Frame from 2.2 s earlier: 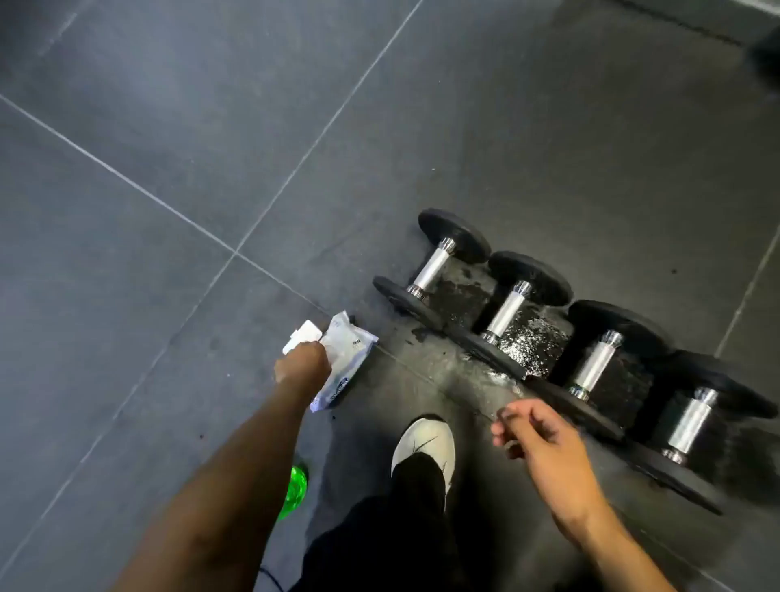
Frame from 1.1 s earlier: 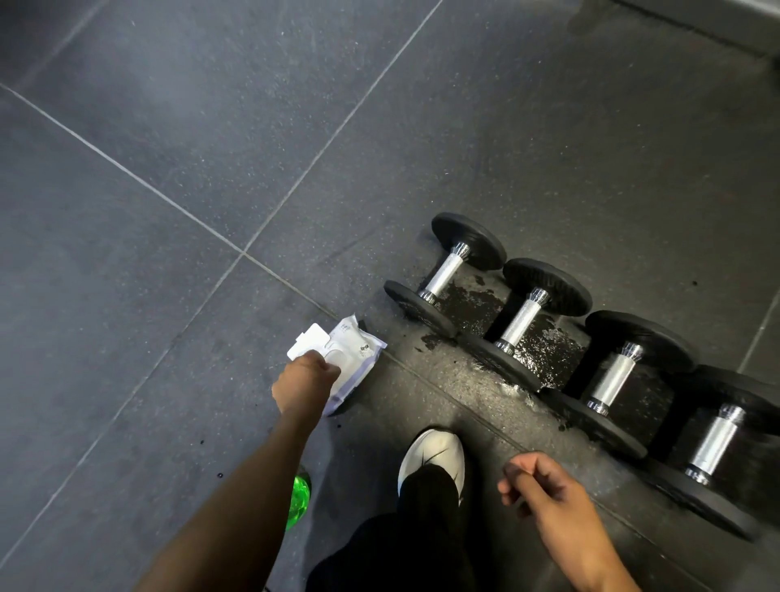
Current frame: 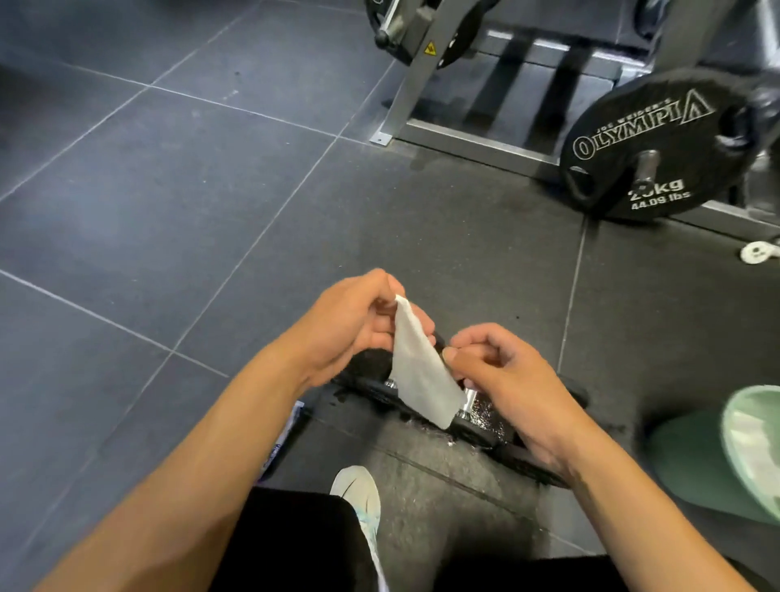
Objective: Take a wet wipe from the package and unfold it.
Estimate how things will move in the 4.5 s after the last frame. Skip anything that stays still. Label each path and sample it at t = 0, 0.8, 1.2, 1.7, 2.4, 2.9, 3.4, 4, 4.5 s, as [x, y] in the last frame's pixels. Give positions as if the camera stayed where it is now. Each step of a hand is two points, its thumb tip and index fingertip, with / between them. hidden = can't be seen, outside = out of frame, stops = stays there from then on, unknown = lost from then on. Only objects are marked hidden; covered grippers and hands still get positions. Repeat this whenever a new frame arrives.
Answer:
white wet wipe: [422, 369] [463, 339] [453, 325] [452, 324] [493, 347] [481, 325] [486, 323] [491, 323] [504, 344]
left hand: [391, 303]/[399, 309] [436, 315]/[442, 305] [431, 279]/[431, 295] [496, 362]/[511, 353] [452, 321]/[438, 313] [422, 324]/[434, 307] [431, 350]/[432, 309] [314, 335]/[310, 357] [327, 356]/[335, 362]
right hand: [447, 351]/[448, 348] [489, 321]/[500, 345] [492, 315]/[508, 334] [485, 341]/[469, 350] [519, 321]/[473, 314] [492, 337]/[465, 312] [515, 338]/[485, 295] [522, 351]/[498, 297] [520, 375]/[501, 344]

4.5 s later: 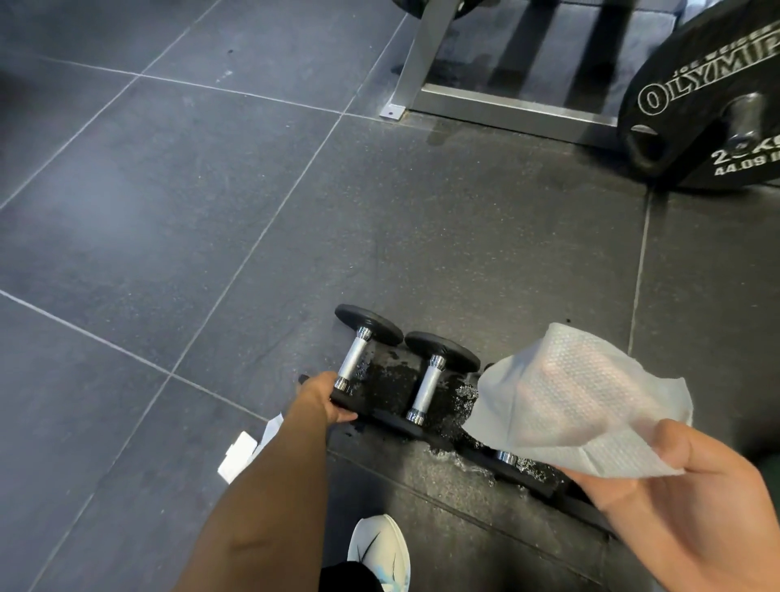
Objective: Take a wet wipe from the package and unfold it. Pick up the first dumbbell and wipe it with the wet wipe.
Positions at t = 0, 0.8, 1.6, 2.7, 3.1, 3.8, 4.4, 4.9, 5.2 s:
white wet wipe: [578, 400] outside [543, 449] [727, 477] [704, 424] [709, 446] [691, 440] [684, 437] [678, 421]
small black dumbbell with chrome handle: [352, 358] [479, 392] outside outside outside outside outside hidden hidden
left hand: [336, 384]/[346, 391] [363, 344]/[357, 327] [583, 456]/[569, 376] [523, 378]/[572, 442] [714, 496]/[648, 416] [763, 570]/[643, 366] [619, 354]/[581, 359] [600, 350]/[559, 361] [708, 483]/[685, 381]
right hand: [614, 461]/[570, 394] [705, 400]/[764, 406] [571, 492]/[567, 422] [743, 386]/[713, 396] [749, 353]/[698, 373] [741, 377]/[623, 374] [702, 395]/[600, 390] [697, 407]/[607, 393] [732, 388]/[597, 353]

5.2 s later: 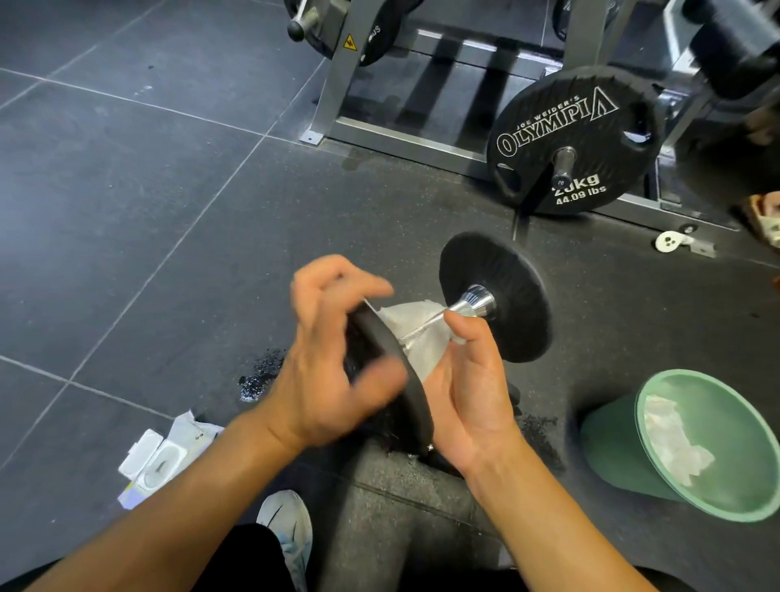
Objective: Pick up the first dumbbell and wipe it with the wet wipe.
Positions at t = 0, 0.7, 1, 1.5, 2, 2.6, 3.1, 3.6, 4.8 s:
white wet wipe: [418, 333] [429, 327] [439, 325] [452, 328] [451, 329] [456, 329] stops
small black dumbbell with chrome handle: [434, 330] [452, 323] [457, 319] [458, 320] [452, 325] [456, 326] [464, 324] [470, 326] [462, 331]
left hand: [402, 349]/[395, 298] [350, 276]/[406, 299] [433, 396]/[390, 290] [369, 287]/[408, 320] [324, 291]/[401, 340] [348, 281]/[397, 329] [352, 269]/[384, 274] [337, 274]/[400, 302] [370, 288]/[406, 326]
right hand: [433, 307]/[382, 299] [450, 305]/[406, 292] [462, 296]/[417, 280] [483, 293]/[454, 285] [472, 295]/[447, 295] [477, 306]/[468, 304] [489, 308]/[481, 316] [490, 301]/[481, 307] [488, 299]/[479, 300]

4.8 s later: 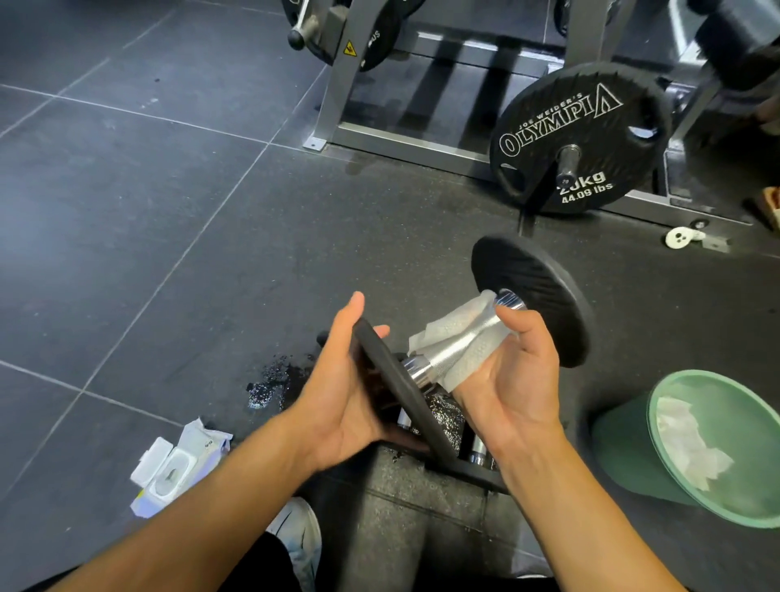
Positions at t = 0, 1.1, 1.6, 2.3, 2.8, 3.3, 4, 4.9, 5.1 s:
white wet wipe: [461, 341] [468, 342] [463, 343] [460, 340] [464, 345] [449, 342] [453, 340] [435, 352] [425, 350]
small black dumbbell with chrome handle: [463, 338] [461, 344] [451, 347] [453, 346] [459, 347] [450, 339] [462, 336] [447, 342] [439, 339]
left hand: [370, 297]/[408, 333] [362, 303]/[410, 341] [350, 306]/[394, 349] [369, 314]/[396, 349] [358, 305]/[374, 307] [388, 370]/[413, 405] [353, 313]/[404, 332] [346, 289]/[385, 341] [335, 303]/[380, 336]
right hand: [489, 306]/[479, 306] [496, 312]/[483, 300] [497, 314]/[484, 308] [478, 312]/[470, 294] [471, 317]/[466, 309] [466, 313]/[454, 296] [472, 311]/[457, 311] [453, 329]/[446, 330] [449, 323]/[433, 316]

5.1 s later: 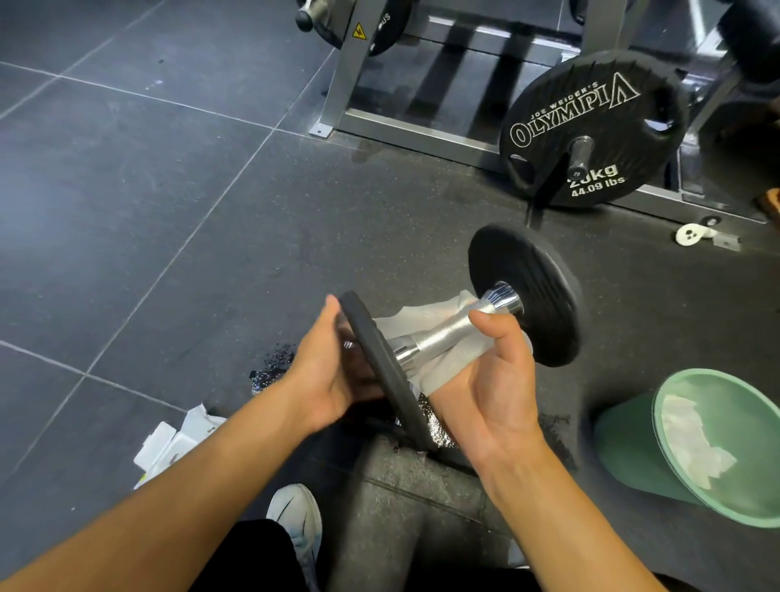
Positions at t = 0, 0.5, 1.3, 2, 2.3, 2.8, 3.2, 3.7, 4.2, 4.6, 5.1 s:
white wet wipe: [436, 342] [429, 343] [440, 337] [445, 337] [444, 343] [459, 325] [455, 333] [461, 333] [467, 326] [482, 330] [431, 326]
small black dumbbell with chrome handle: [448, 331] [446, 332] [460, 327] [458, 329] [458, 333] [467, 321] [459, 327] [464, 332] [467, 331] [472, 339] [440, 347]
left hand: [342, 292]/[387, 326] [365, 331]/[395, 369] [353, 322]/[380, 341] [312, 258]/[352, 286] [399, 324]/[394, 304] [372, 311]/[427, 344] [432, 371]/[402, 350] [388, 331]/[403, 362] [428, 364]/[409, 377] [355, 300]/[350, 344] [431, 326]/[402, 372]
right hand: [460, 314]/[445, 307] [454, 320]/[428, 313] [464, 313]/[450, 307] [456, 317]/[433, 315] [458, 320]/[439, 315] [473, 305]/[446, 298] [483, 302]/[464, 299] [502, 308]/[459, 303] [499, 301]/[472, 306] [527, 289]/[499, 287] [456, 310]/[403, 315]

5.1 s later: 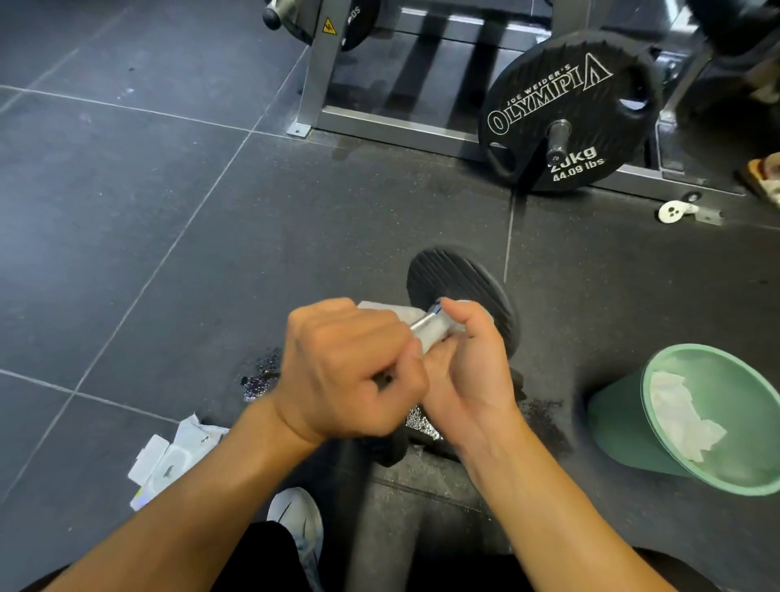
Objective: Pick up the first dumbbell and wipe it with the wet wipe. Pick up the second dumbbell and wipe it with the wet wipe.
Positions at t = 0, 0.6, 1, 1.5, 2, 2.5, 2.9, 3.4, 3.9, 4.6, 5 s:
white wet wipe: [408, 320] [427, 326] [429, 340] [411, 325] [415, 347] [394, 354] [389, 359] [394, 355] [415, 335] [395, 414] [424, 416]
small black dumbbell with chrome handle: [413, 341] [419, 331] [426, 338] [341, 335] [245, 327] [259, 351] [258, 352] [250, 353] stops
black dumbbell with chrome handle: [326, 368] [326, 368] [326, 368] [326, 368] [326, 368] [326, 368] [326, 368] [326, 368] [326, 361] [426, 387] [484, 416]
left hand: [401, 320]/[375, 369] [323, 290]/[379, 337] [373, 398]/[386, 337] [328, 408]/[329, 383] [230, 367]/[234, 361] [229, 398]/[251, 387] [250, 406]/[256, 389] [308, 383]/[311, 415] [309, 391]/[311, 386] [384, 418]/[385, 420] [446, 419]/[442, 415]
right hand: [430, 302]/[381, 311] [443, 294]/[430, 293] [435, 309]/[397, 326] [424, 316]/[405, 314] [432, 324]/[412, 330] [402, 330]/[385, 373] [393, 334]/[376, 362] [406, 334]/[384, 374] [414, 314]/[402, 342] [408, 437]/[374, 371] [426, 398]/[428, 372]

